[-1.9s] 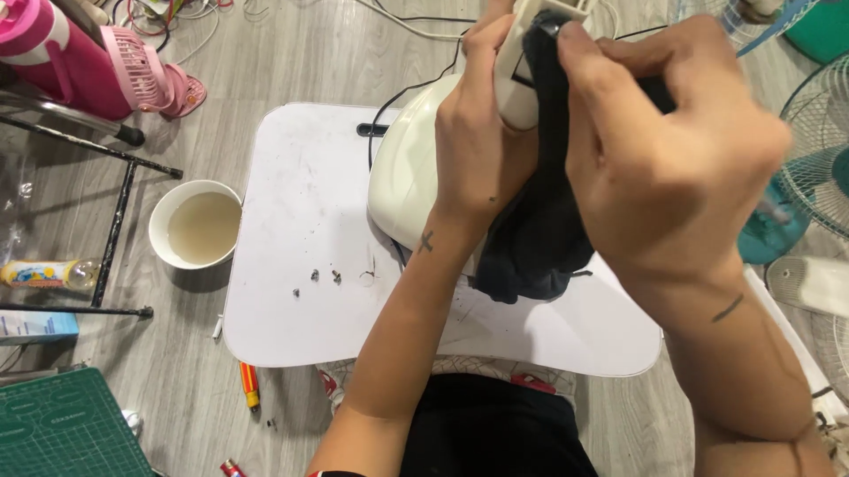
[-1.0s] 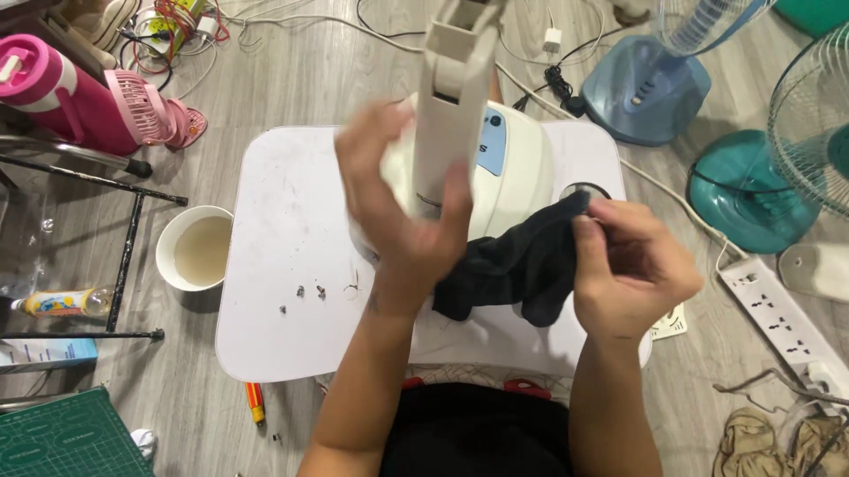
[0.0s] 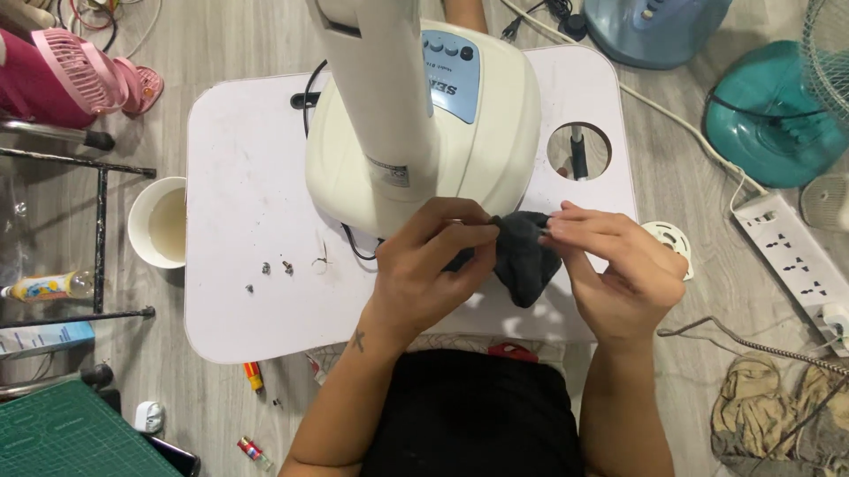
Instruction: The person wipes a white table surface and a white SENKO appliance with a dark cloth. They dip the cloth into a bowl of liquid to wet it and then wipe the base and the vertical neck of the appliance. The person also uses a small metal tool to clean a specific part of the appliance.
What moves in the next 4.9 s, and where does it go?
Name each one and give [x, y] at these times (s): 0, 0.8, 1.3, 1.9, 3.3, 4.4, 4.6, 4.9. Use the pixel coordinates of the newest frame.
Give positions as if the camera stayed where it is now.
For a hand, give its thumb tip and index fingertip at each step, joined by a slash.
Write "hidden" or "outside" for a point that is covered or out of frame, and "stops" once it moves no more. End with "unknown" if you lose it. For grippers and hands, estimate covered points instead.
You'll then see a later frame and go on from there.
dark cloth: [521, 256] [475, 256] [484, 255] [488, 248] [484, 242] [474, 254] [469, 248] [467, 243]
thin metal tool: hidden hidden hidden [509, 238] hidden [510, 256] [493, 227] [486, 233]
left hand: [483, 225]/[495, 232] [419, 240]/[410, 225] [485, 281]/[478, 214] [476, 215]/[481, 200] [477, 211]/[483, 205] [486, 221]/[485, 208] [459, 198]/[465, 186] [436, 202]/[450, 191]
right hand: [542, 218]/[550, 231] [538, 251]/[522, 231] [536, 234]/[526, 211] [516, 261]/[513, 227] [502, 245]/[515, 209] [498, 240]/[501, 217] [509, 241]/[498, 229] [512, 248]/[495, 237]

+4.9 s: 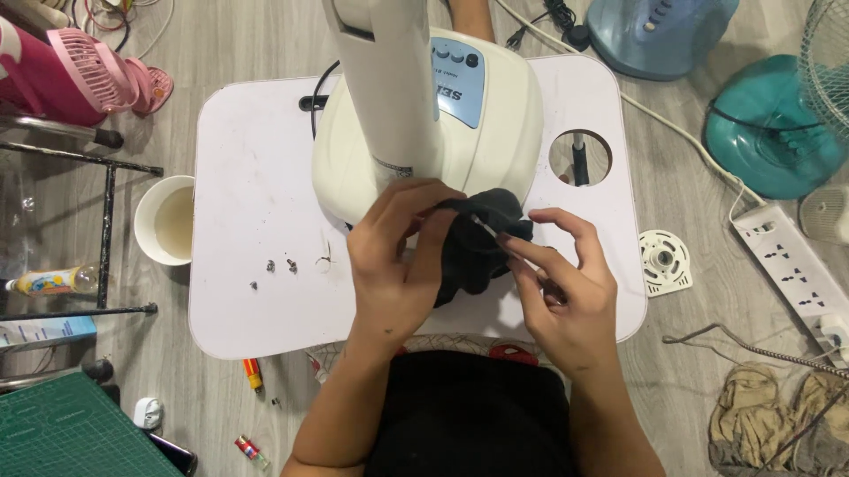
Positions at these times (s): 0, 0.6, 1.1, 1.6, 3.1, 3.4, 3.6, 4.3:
dark cloth: [475, 244] [530, 266] [514, 269] [515, 246] [501, 93] [479, 96] [466, 113] [461, 87]
white SENKO fan body: [417, 126] [417, 126] [417, 126] [417, 126] [417, 126] [405, 122] [397, 119] [396, 121]
left hand: [445, 203]/[460, 192] [491, 252]/[487, 208] [517, 239]/[524, 220] [563, 223]/[584, 209] outside unknown
right hand: [519, 250]/[503, 239] [526, 262]/[593, 235] [512, 258]/[522, 241] [578, 256]/[624, 161] outside outside outside outside

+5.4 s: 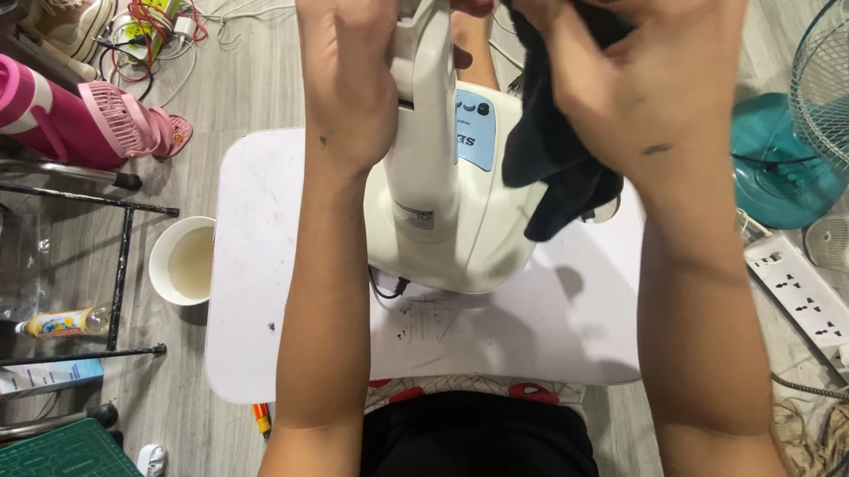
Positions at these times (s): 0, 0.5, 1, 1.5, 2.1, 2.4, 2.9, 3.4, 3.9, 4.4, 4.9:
dark cloth: [550, 146] [535, 140] [529, 147] [528, 117] [526, 224] [520, 202] [530, 288] [530, 293] [498, 319] [430, 357] [441, 357]
thin metal tool: hidden hidden hidden hidden hidden hidden hidden [566, 298] [562, 300] [558, 291] [565, 341]
white SENKO fan body: [430, 166] [430, 172] [428, 170] [426, 170] [409, 211] [407, 212] [416, 223] stops
left hand: outside outside outside outside/[433, 3] [382, 85]/[382, 83] [320, 62]/[417, 50] [415, 323]/[389, 263] [504, 303]/[506, 293] [427, 284]/[442, 275] [370, 305]/[385, 297] [441, 347]/[449, 330]
right hand: outside [510, 16]/outside [501, 30]/outside [509, 16]/outside [515, 110]/[573, 40] [506, 108]/[515, 104] [538, 248]/[518, 239] [567, 328]/[553, 271] [576, 314]/[563, 294] [589, 302]/[573, 279] [463, 375]/[457, 345]

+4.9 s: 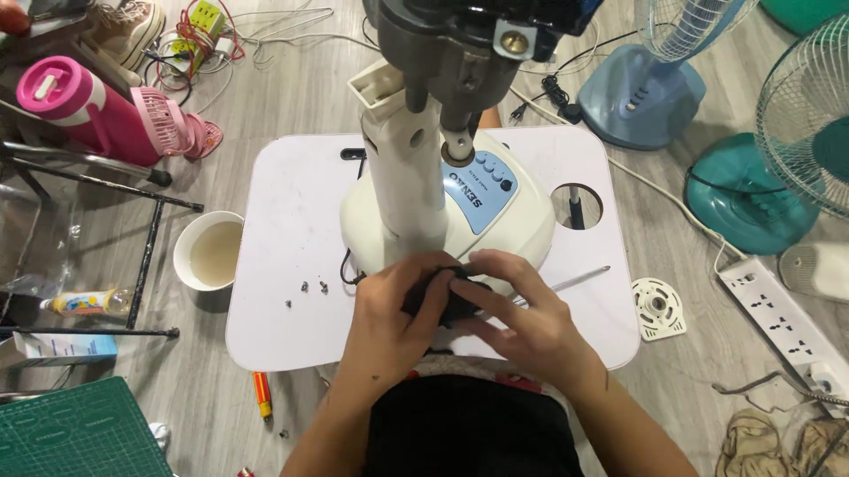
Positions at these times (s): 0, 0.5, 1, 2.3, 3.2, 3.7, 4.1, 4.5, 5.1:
dark cloth: [444, 298] [479, 263] [494, 196] [465, 176] [463, 171] [460, 168] [457, 168] [450, 169] [462, 192]
left hand: [446, 283]/[453, 267] [452, 245]/[455, 229] [449, 186]/[453, 185] [400, 104]/[397, 147] [404, 110]/[401, 148] [390, 101]/[388, 141] [382, 104]/[387, 140] [378, 109]/[384, 142] [381, 182]/[383, 198]
right hand: [463, 324]/[459, 291] [508, 214]/[496, 212] [506, 110]/[493, 104] [494, 42]/[473, 44] [502, 35]/[500, 49] [523, 31]/[528, 43] [519, 30]/[524, 51] [521, 30]/[530, 59] [495, 85]/[491, 76]

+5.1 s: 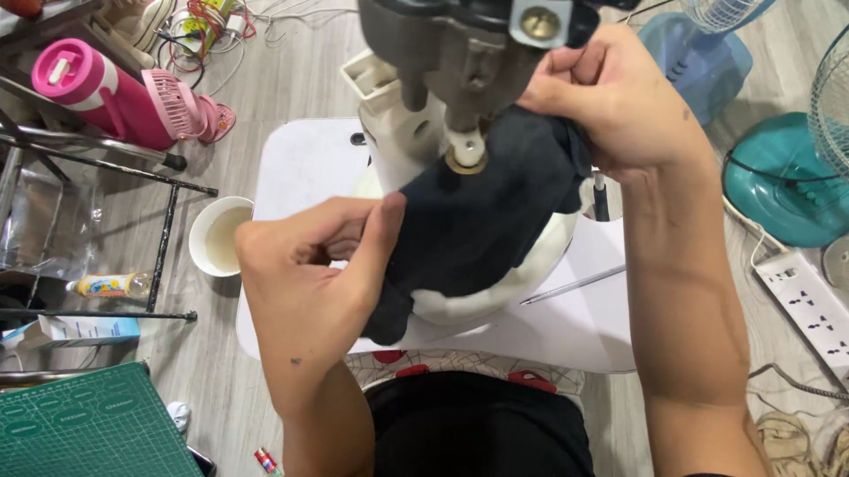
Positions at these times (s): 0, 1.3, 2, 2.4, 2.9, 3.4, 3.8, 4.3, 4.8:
dark cloth: [480, 212] [458, 185] [446, 202] [475, 209] [456, 176] [449, 214] [520, 279] [464, 317] [446, 328]
thin metal tool: [573, 285] [573, 285] [573, 285] [573, 285] [573, 285] [573, 285] [573, 285] [573, 285] [572, 316]
left hand: [392, 204]/[394, 220] [367, 126]/[372, 161] [343, 145]/[350, 163] [362, 181]/[364, 199] [355, 135]/[359, 167] [330, 202]/[330, 209] [486, 291]/[477, 267] [457, 283]/[449, 273] [443, 286]/[431, 273]
right hand: [521, 94]/[518, 83] [523, 41]/[512, 25] [540, 65]/[534, 55] [526, 85]/[519, 74] [520, 37]/[513, 26] [529, 102]/[521, 81] [570, 229]/[560, 223] [562, 303]/[551, 283] [602, 316]/[591, 303]

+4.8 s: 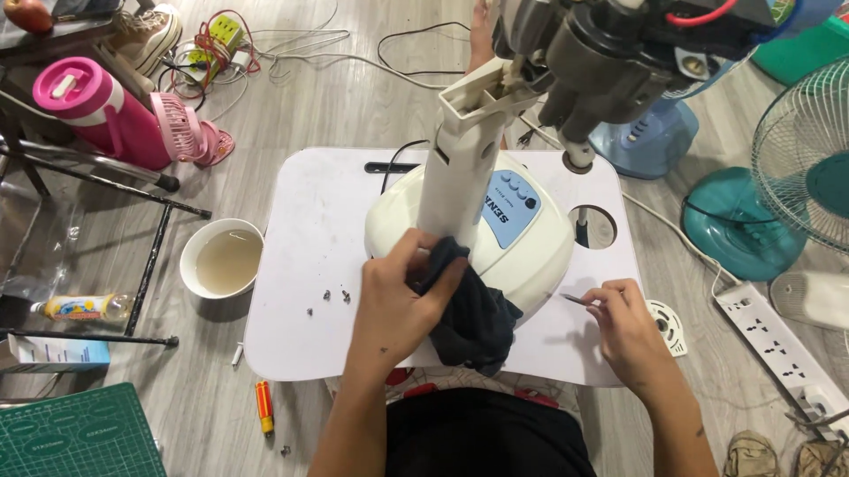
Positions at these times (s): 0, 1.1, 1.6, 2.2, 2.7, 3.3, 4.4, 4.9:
dark cloth: [468, 311] [539, 252] [605, 206] [583, 183] [579, 193] [575, 186] [566, 208] [569, 203]
white SENKO fan body: [467, 199] [467, 199] [487, 175] [500, 173] stops
left hand: [464, 272]/[452, 260] [474, 189]/[457, 161] [525, 160]/[492, 97] [540, 147]/[496, 94] [543, 149]/[498, 94] [538, 153]/[491, 96] [541, 156]/[497, 95] [539, 157]/[498, 91]
right hand: [592, 313]/[582, 301] [551, 216]/[555, 181] [641, 109]/[644, 99] [622, 92]/[605, 65] [629, 113]/[610, 75] [612, 66]/[595, 53] [634, 99]/[605, 54] [630, 106]/[597, 57]

